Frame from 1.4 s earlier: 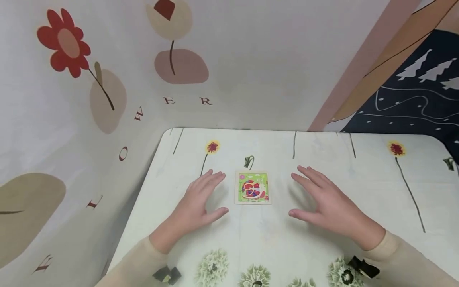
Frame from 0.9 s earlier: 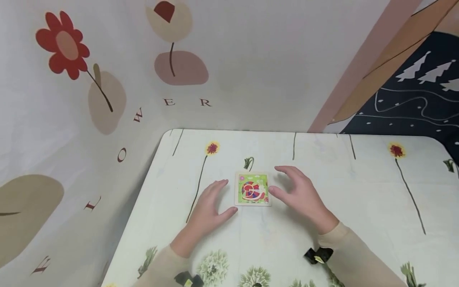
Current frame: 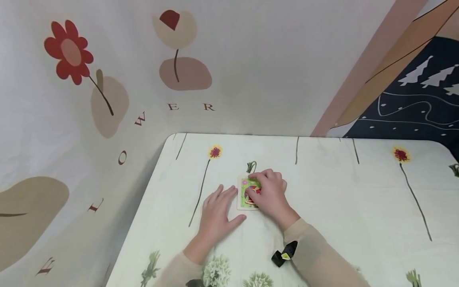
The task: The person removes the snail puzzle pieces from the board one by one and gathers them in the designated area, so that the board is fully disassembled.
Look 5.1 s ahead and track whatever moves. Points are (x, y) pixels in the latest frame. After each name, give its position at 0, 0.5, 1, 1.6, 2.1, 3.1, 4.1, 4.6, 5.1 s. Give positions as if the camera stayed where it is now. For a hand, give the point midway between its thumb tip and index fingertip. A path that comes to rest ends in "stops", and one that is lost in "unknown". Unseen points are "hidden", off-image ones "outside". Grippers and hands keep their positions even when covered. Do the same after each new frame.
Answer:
green corner puzzle piece with pink flower: (246, 183) (246, 183) (246, 183) (245, 182) (245, 181) (253, 181) (277, 181) (286, 181) (286, 181)
right hand: (241, 184) (241, 185) (241, 184) (238, 186) (236, 185) (246, 182) (271, 182) (280, 183) (281, 183)

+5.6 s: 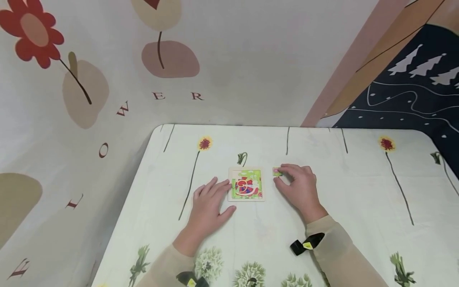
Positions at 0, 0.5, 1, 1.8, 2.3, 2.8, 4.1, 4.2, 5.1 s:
right hand: (271, 174) (262, 172) (248, 176) (238, 176) stops

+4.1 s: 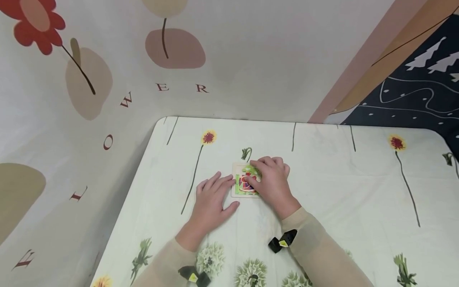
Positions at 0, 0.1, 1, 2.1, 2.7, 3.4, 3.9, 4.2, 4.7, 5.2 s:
green edge puzzle piece with white patch: (250, 170) (250, 169) (248, 170) (286, 166) (296, 168) stops
right hand: (242, 171) (242, 171) (241, 171) (279, 166) (291, 168) (290, 165) (267, 170) (256, 171) stops

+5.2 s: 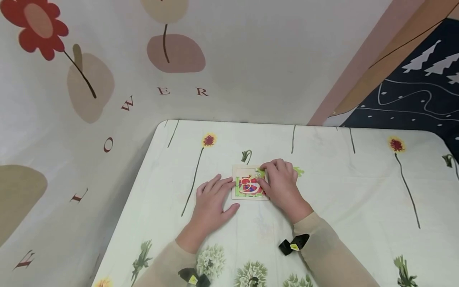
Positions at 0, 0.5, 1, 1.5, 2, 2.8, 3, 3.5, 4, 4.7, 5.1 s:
green corner puzzle piece: (261, 173) (261, 173) (261, 172) (267, 171) (283, 170) (308, 170) (310, 171) stops
right hand: (253, 175) (252, 174) (251, 175) (258, 174) (274, 172) (299, 171) (302, 172) (305, 173) (306, 172) (286, 170) (252, 175)

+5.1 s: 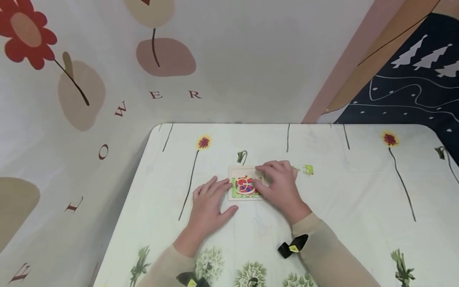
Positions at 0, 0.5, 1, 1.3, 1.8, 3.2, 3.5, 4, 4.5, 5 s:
green and red edge puzzle piece: (238, 183) (238, 183) (238, 183) (239, 182) (239, 183) (274, 182) (279, 183) stops
right hand: (248, 175) (231, 183) (231, 184) (231, 184) (229, 183) (266, 184) (272, 185) (273, 184) (274, 181) (260, 181)

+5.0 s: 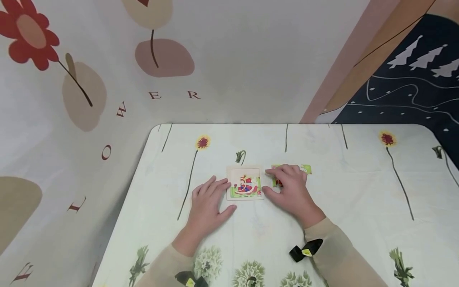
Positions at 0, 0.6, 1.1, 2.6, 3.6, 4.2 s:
right hand: (258, 181) (237, 184) (237, 182) (237, 183) (233, 186) (234, 188)

